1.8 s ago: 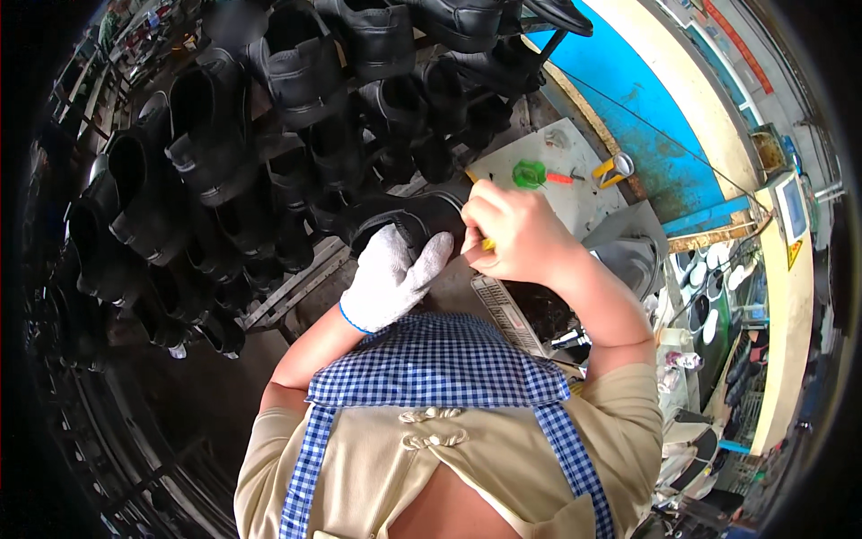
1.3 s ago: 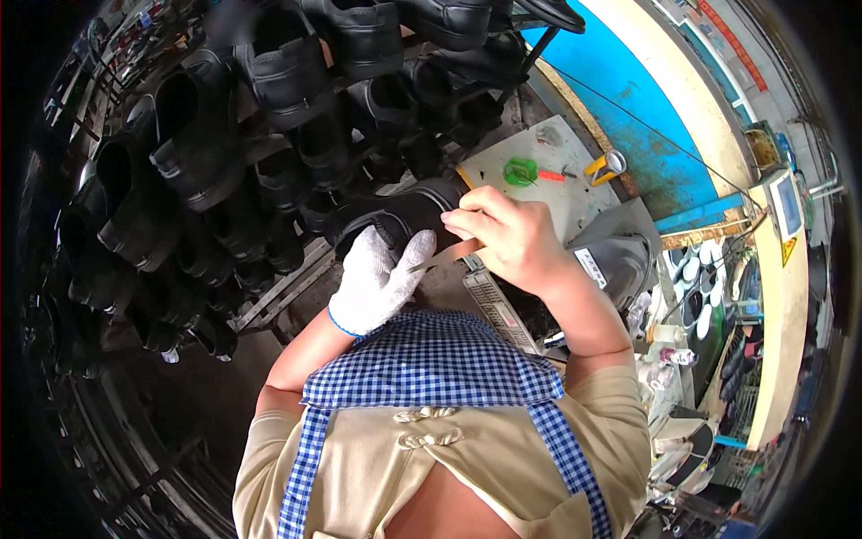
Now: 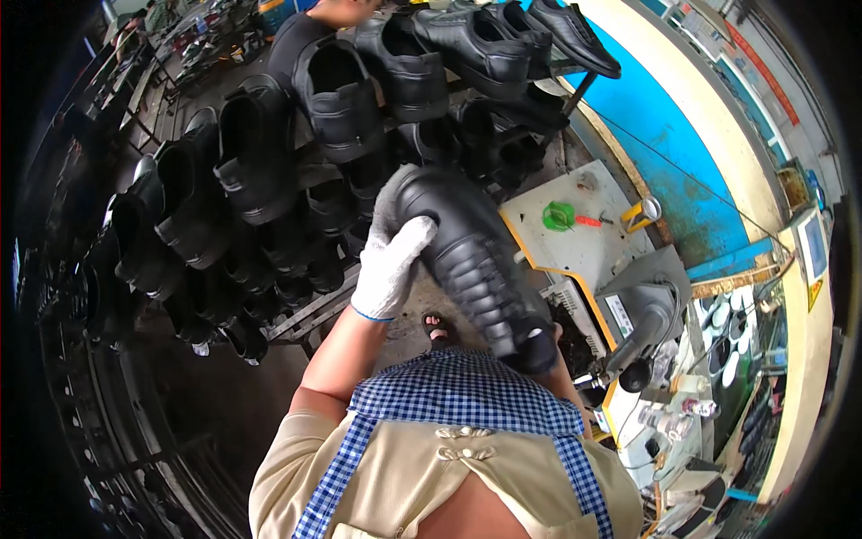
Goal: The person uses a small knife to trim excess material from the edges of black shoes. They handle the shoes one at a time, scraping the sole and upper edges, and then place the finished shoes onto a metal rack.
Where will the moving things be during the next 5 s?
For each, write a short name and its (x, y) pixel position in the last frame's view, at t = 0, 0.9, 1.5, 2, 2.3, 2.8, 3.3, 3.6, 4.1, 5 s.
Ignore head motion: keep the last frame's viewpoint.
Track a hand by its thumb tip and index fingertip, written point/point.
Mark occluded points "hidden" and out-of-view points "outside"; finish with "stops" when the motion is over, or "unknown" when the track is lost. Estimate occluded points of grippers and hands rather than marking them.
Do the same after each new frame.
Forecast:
small knife with yellow handle: (527, 289) (492, 333) hidden hidden hidden hidden hidden (620, 231) (516, 296) (496, 268)
black leather shoe: (471, 263) (450, 319) (457, 303) (545, 201) (622, 94) (545, 31) stops
black leather shoe: (525, 36) (525, 36) (525, 36) (525, 36) (525, 36) (514, 17) (570, 84) (565, 199) (460, 262) (436, 262)
left hand: (428, 224)/(407, 174) (493, 325)/(497, 269) (480, 314)/(491, 261) (518, 123)/(512, 99) (540, 73)/(550, 29) (546, 54)/(545, 26) (620, 118)/(611, 99) (556, 150)/(572, 174) (480, 270)/(493, 253) (486, 301)/(495, 281)
right hand: (547, 313)/(507, 296) (523, 309)/(526, 298) (525, 313)/(531, 305) (533, 305)/(573, 265) (602, 162)/(617, 156) (545, 80)/(568, 82) (623, 143)/(611, 116) (562, 247)/(607, 169) (500, 275)/(497, 256) (503, 276)/(524, 278)

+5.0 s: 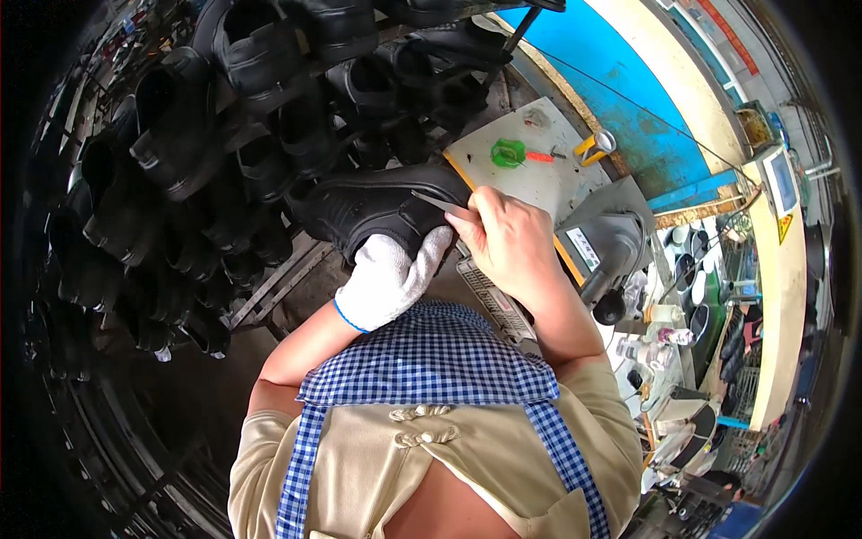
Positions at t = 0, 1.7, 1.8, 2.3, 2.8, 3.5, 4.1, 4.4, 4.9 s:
small knife with yellow handle: (447, 206) (471, 252) (472, 260) (455, 279) (463, 273) (516, 89) outside (518, 54) (541, 156)
black leather shoe: (380, 209) (407, 256) (411, 260) (407, 278) (403, 248) (496, 166) outside outside outside
black leather shoe: (424, 9) (424, 9) (424, 9) (424, 9) (424, 9) (424, 9) (424, 9) outside (493, 172)
left hand: (440, 243)/(447, 220) (443, 248)/(432, 176) (451, 255)/(440, 184) (453, 274)/(448, 213) (415, 227)/(409, 170) (403, 178)/(402, 142) (463, 3)/outside (474, 22)/(462, 8) (453, 133)/(478, 141)
right hand: (455, 214)/(479, 213) (480, 223)/(467, 209) (486, 225)/(477, 216) (484, 249)/(485, 238) (487, 258)/(491, 244) (548, 209)/(559, 188) (511, 4)/(503, 0) (494, 52)/(484, 45) (503, 196)/(506, 114)

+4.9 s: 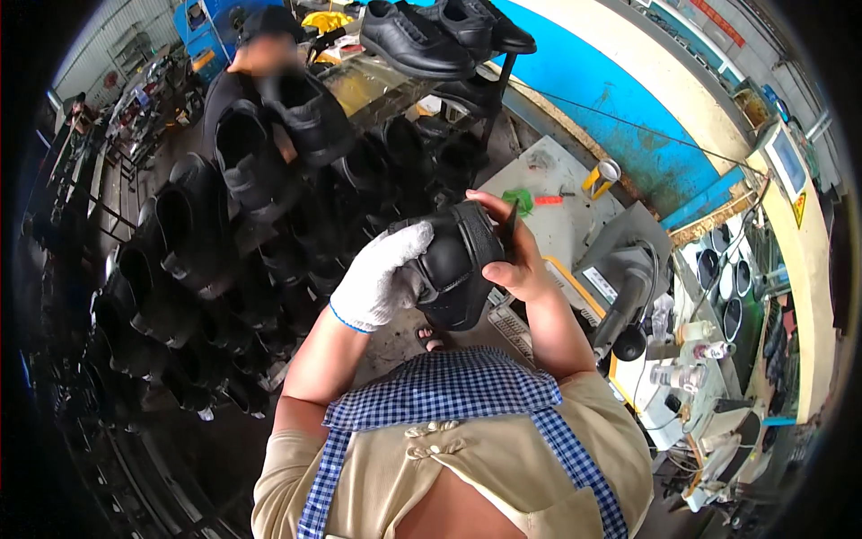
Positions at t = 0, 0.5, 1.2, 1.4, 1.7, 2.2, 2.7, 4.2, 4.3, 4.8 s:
small knife with yellow handle: (510, 226) (495, 314) (483, 242) (489, 254) (488, 245) (478, 199) (517, 243) (460, 284) (458, 286) (441, 280)
black leather shoe: (453, 263) (422, 277) (453, 258) (446, 242) (445, 242) (426, 261) (438, 246) (442, 238) (442, 232) (434, 222)
left hand: (419, 228)/(450, 223) (439, 291)/(445, 265) (414, 247)/(446, 236) (445, 252)/(453, 233) (464, 256)/(464, 236) (465, 271)/(457, 246) (493, 309)/(499, 283) (431, 271)/(432, 248) (436, 276)/(434, 253) (436, 284)/(435, 266)
right hand: (476, 275)/(475, 189) (480, 283)/(474, 256) (497, 271)/(494, 237) (511, 293)/(499, 265) (508, 294)/(499, 262) (488, 249)/(488, 212) (507, 277)/(511, 235) (482, 277)/(471, 262) (475, 281)/(471, 266) (464, 274)/(469, 267)

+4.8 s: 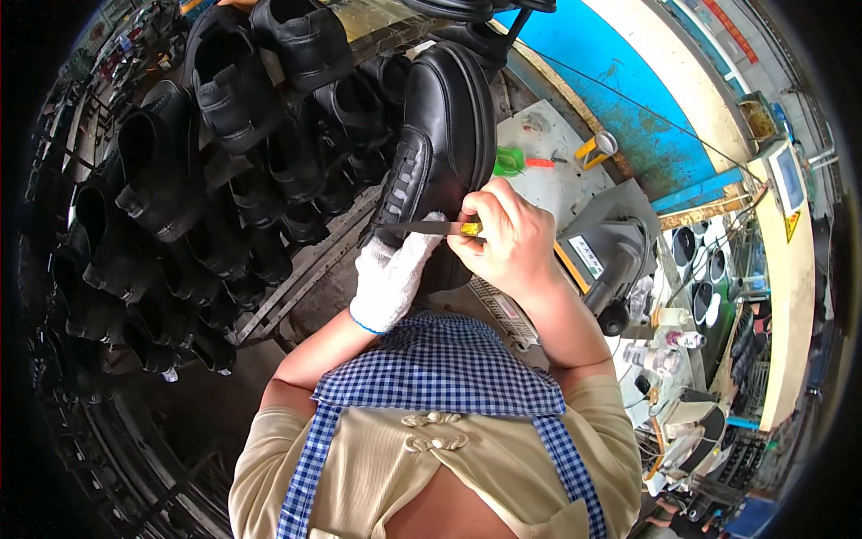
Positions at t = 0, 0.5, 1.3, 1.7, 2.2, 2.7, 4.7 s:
small knife with yellow handle: (438, 228) (448, 242) hidden hidden (464, 280) (456, 297) hidden
black leather shoe: (438, 162) (447, 176) (472, 197) (411, 237) (396, 276) (400, 292) (379, 3)
black leather shoe: (304, 40) (304, 40) (304, 40) (304, 40) (304, 40) (304, 40) (402, 105)
left hand: (430, 233)/(429, 213) (427, 225)/(430, 205) (442, 283)/(436, 248) (424, 238)/(410, 161) (435, 262)/(438, 200) (446, 286)/(448, 227) (459, 237)/(453, 203)
right hand: (463, 224)/(472, 216) (471, 237)/(482, 230) (526, 194)/(540, 173) (418, 239)/(436, 193) (490, 245)/(467, 234) (487, 273)/(494, 252) (455, 184)/(426, 175)

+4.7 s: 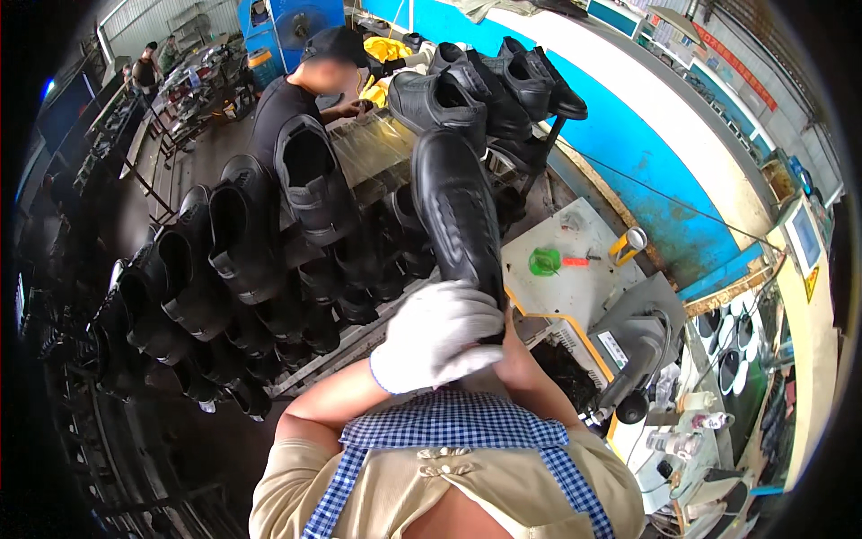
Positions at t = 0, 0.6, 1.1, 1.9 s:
black leather shoe: (458, 222) (416, 350) (418, 379) (418, 317)
left hand: (494, 340)/(492, 313) (440, 343)/(437, 287) (460, 379)/(466, 325) (383, 265)/(402, 241)
right hand: (497, 288)/(473, 280) (492, 318)/(490, 307) (495, 358)/(498, 351) (517, 351)/(526, 346)

